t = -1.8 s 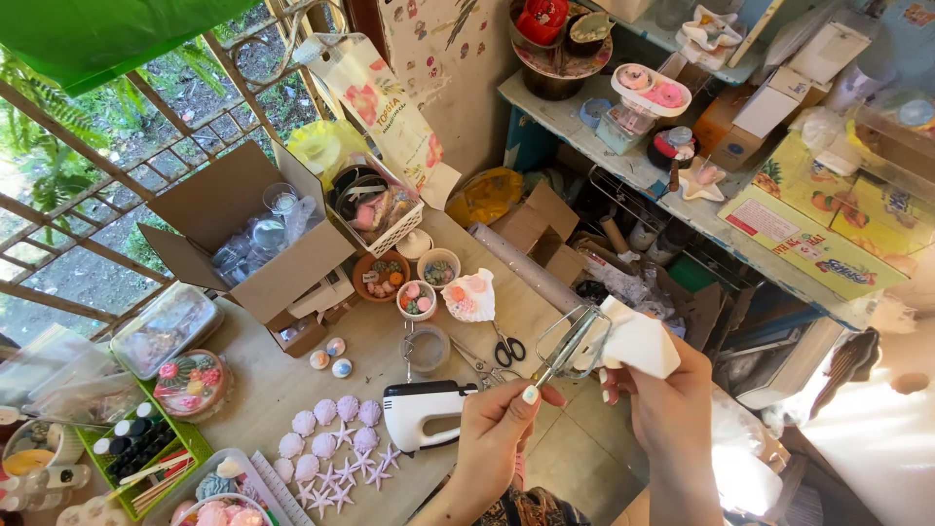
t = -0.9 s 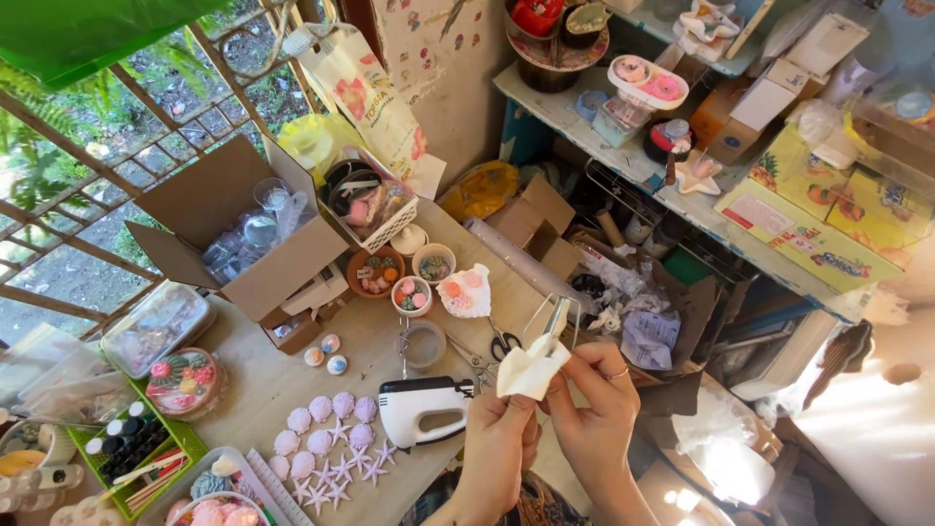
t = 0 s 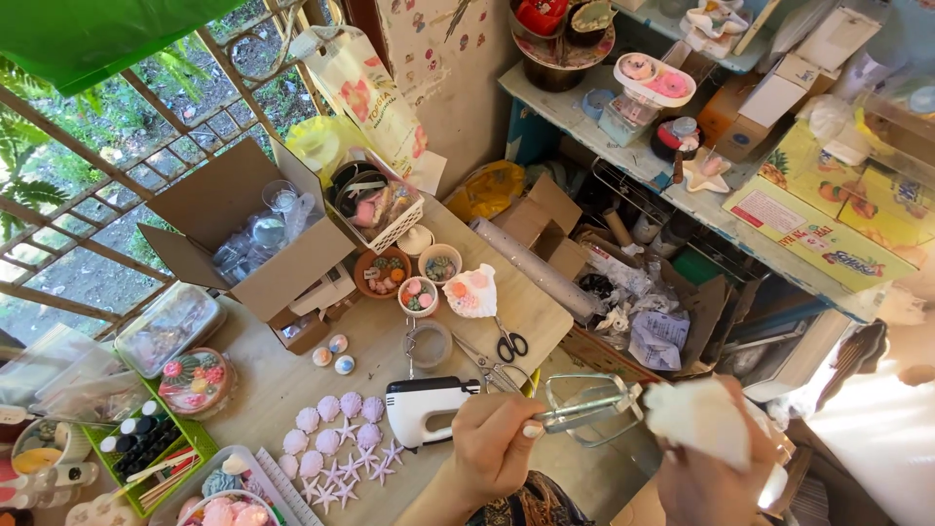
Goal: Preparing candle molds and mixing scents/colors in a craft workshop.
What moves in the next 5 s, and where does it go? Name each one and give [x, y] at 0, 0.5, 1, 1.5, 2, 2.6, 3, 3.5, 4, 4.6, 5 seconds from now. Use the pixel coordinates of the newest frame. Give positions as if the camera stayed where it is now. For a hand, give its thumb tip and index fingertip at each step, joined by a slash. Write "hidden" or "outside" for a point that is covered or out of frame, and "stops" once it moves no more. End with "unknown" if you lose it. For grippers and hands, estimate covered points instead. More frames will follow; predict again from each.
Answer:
metal wire beater: [584, 411] [593, 401] [582, 359] [576, 337] [565, 361] [576, 357] [569, 348] [576, 338] [596, 347] [592, 361] [535, 309]
white tissue: [698, 419] [606, 384] [586, 350] [582, 332] [643, 358] [582, 367] [592, 370] [573, 365] [624, 366] [630, 362] [606, 347]
left hand: [540, 416]/[538, 413] [553, 417]/[547, 416] [543, 408]/[533, 413] [544, 383]/[531, 385] [524, 388]/[533, 406] [533, 388]/[544, 409] [536, 388]/[549, 419] [544, 388]/[562, 411] [560, 388]/[558, 390] [556, 389]/[559, 417] [517, 354]/[534, 382]
right hand: [641, 412]/[649, 380] [595, 395]/[594, 391] [589, 356]/[589, 349] [568, 370]/[561, 367] [624, 373]/[624, 365] [588, 393]/[578, 373] [591, 397]/[588, 362] [565, 378]/[572, 367] [622, 382]/[617, 368] [645, 366]/[636, 354] [604, 366]/[614, 347]

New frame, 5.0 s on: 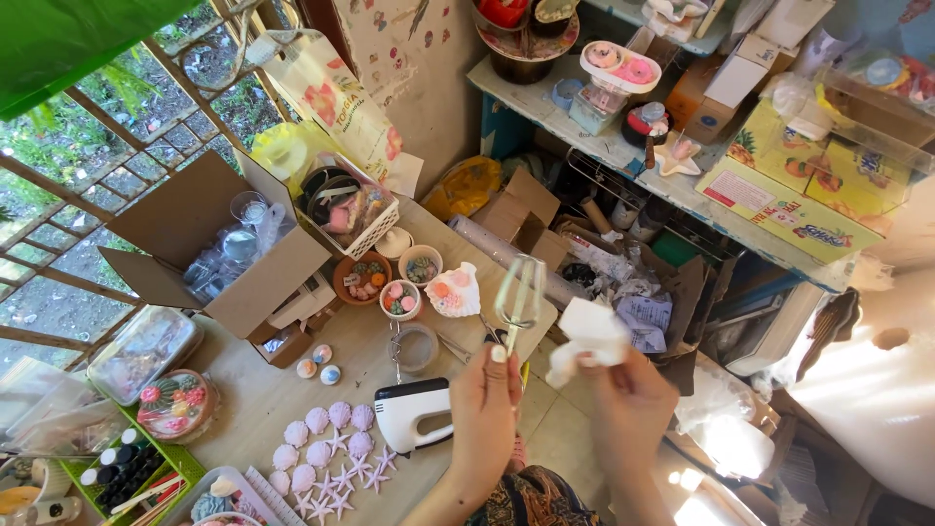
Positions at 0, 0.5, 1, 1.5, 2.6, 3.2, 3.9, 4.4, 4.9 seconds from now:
metal wire beater: [516, 304] [532, 327] [546, 336] [564, 351] [554, 353] [485, 319] [521, 345] [410, 403] [215, 508]
white tissue: [589, 338] [617, 370] [602, 341] [589, 361] [551, 366] [596, 388] [521, 345] [438, 425] [394, 359]
left hand: [500, 351]/[519, 377] [514, 376]/[509, 383] [519, 386]/[519, 396] [522, 393]/[533, 410] [519, 398]/[525, 426] [464, 377]/[479, 366] [499, 399]/[498, 378] [407, 446]/[400, 428] outside
right hand: [587, 357]/[596, 337] [634, 374]/[606, 355] [623, 338]/[599, 321] [612, 359]/[596, 335] [564, 367]/[554, 357] [619, 378]/[592, 356] [555, 329]/[550, 306] [459, 399]/[449, 400] [436, 348]/[432, 342]

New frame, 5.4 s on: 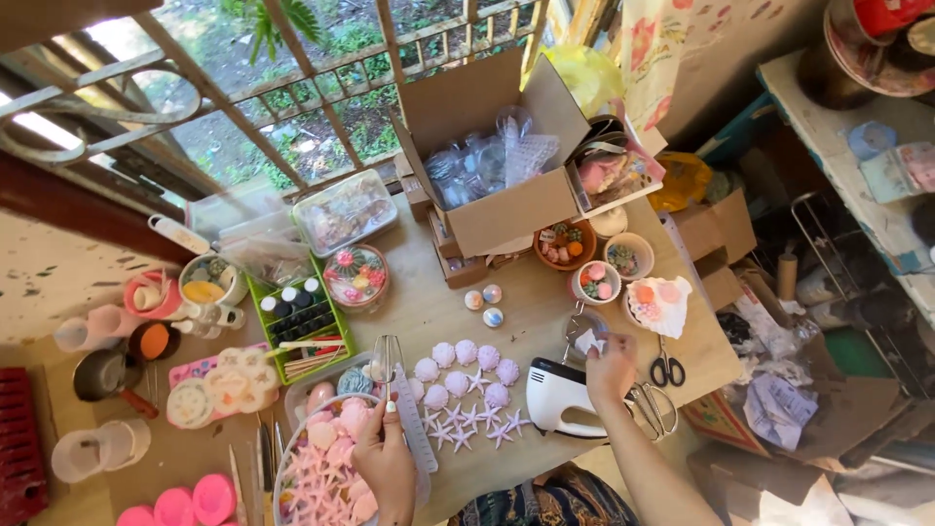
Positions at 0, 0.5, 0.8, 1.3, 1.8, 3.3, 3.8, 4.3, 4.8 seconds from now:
metal wire beater: [387, 368] [410, 356] [432, 350] [550, 359] [648, 398] outside outside outside outside
white tissue: [589, 342] [563, 330] [558, 311] stops
white and black hand mixer: [565, 397] [565, 397] [565, 397] [565, 397] [565, 397] [691, 455] [718, 475] [719, 483] [736, 498]
left hand: [390, 410]/[387, 397] [405, 398]/[407, 386] [424, 391]/[428, 379] [532, 409]/[550, 398] [598, 422]/[633, 422] [614, 369]/[693, 378] [648, 383]/[726, 395] [646, 395]/[709, 403] [659, 413]/[726, 416]
right hand: [592, 349]/[602, 337] [569, 336]/[583, 334] [572, 339]/[575, 319] [603, 380]/[576, 354] [666, 374]/[632, 353] outside outside outside outside

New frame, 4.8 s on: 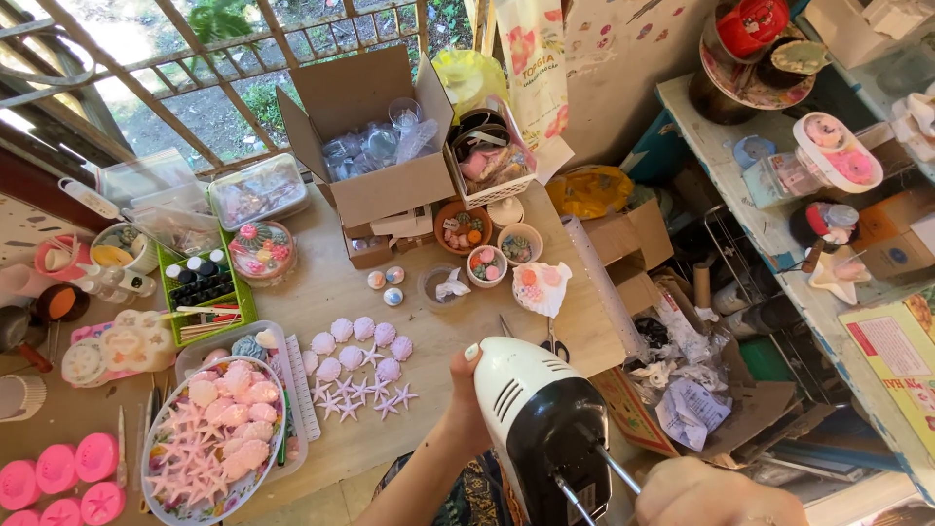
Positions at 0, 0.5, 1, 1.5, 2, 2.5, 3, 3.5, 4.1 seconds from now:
metal wire beater: [622, 475] [630, 462] [611, 450] [600, 322] [506, 208] [562, 293] [490, 313] [467, 310] [481, 304]
white and black hand mixer: [542, 427] [542, 428] [537, 427] [477, 362] [423, 291] [451, 327] [465, 391] [447, 378] [460, 366]
left hand: [466, 344]/[537, 354] [463, 351]/[538, 356] [470, 337]/[539, 353] [392, 300]/[463, 283] [337, 277]/[383, 272] [377, 291]/[423, 280] [412, 377]/[450, 378] [404, 377]/[439, 374] [437, 357]/[446, 350]
right hand: outside [716, 522]/outside outside [701, 372]/[642, 290] [506, 418]/[501, 388] [607, 399]/[680, 337] [502, 436]/[475, 456] [541, 498]/[541, 485] outside

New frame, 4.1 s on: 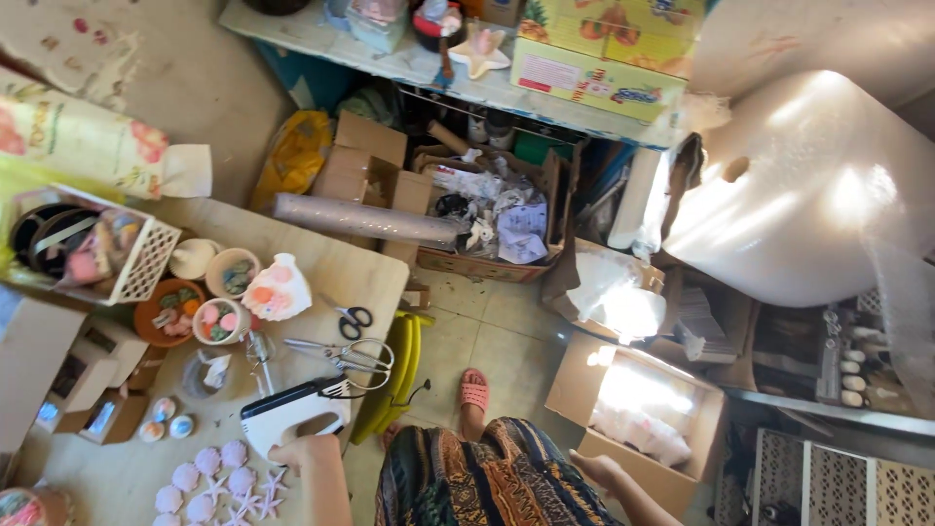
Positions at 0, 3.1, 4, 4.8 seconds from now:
metal wire beater: [259, 355] [262, 392] [181, 433] hidden
white and black hand mixer: [295, 418] [309, 454] outside outside
right hand: [569, 453]/[580, 470] [227, 233]/[231, 217] [380, 505]/[324, 512] unknown

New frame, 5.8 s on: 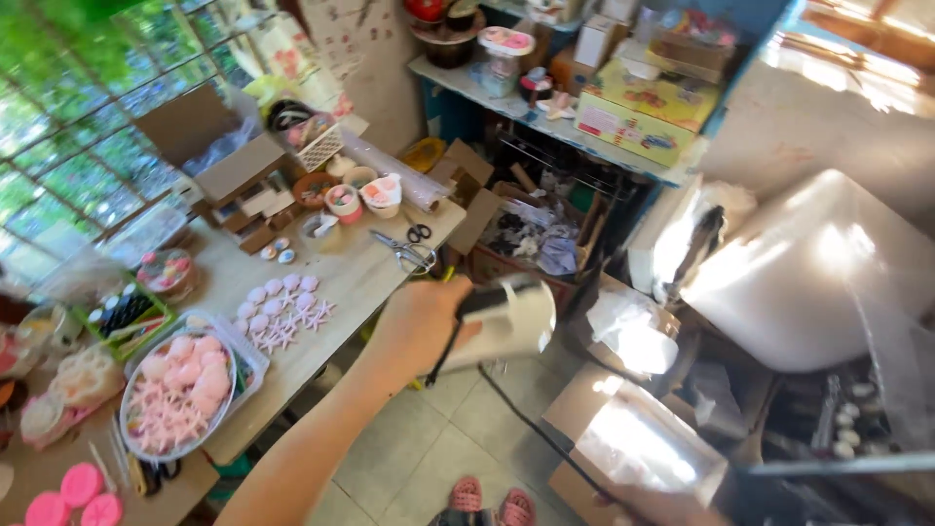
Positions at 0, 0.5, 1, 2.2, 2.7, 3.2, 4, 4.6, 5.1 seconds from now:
white and black hand mixer: [494, 320] [557, 454] [609, 475] outside outside hidden hidden hidden hidden
left hand: [477, 328]/[464, 305] [518, 425]/[527, 416] [604, 436]/[637, 482] unknown

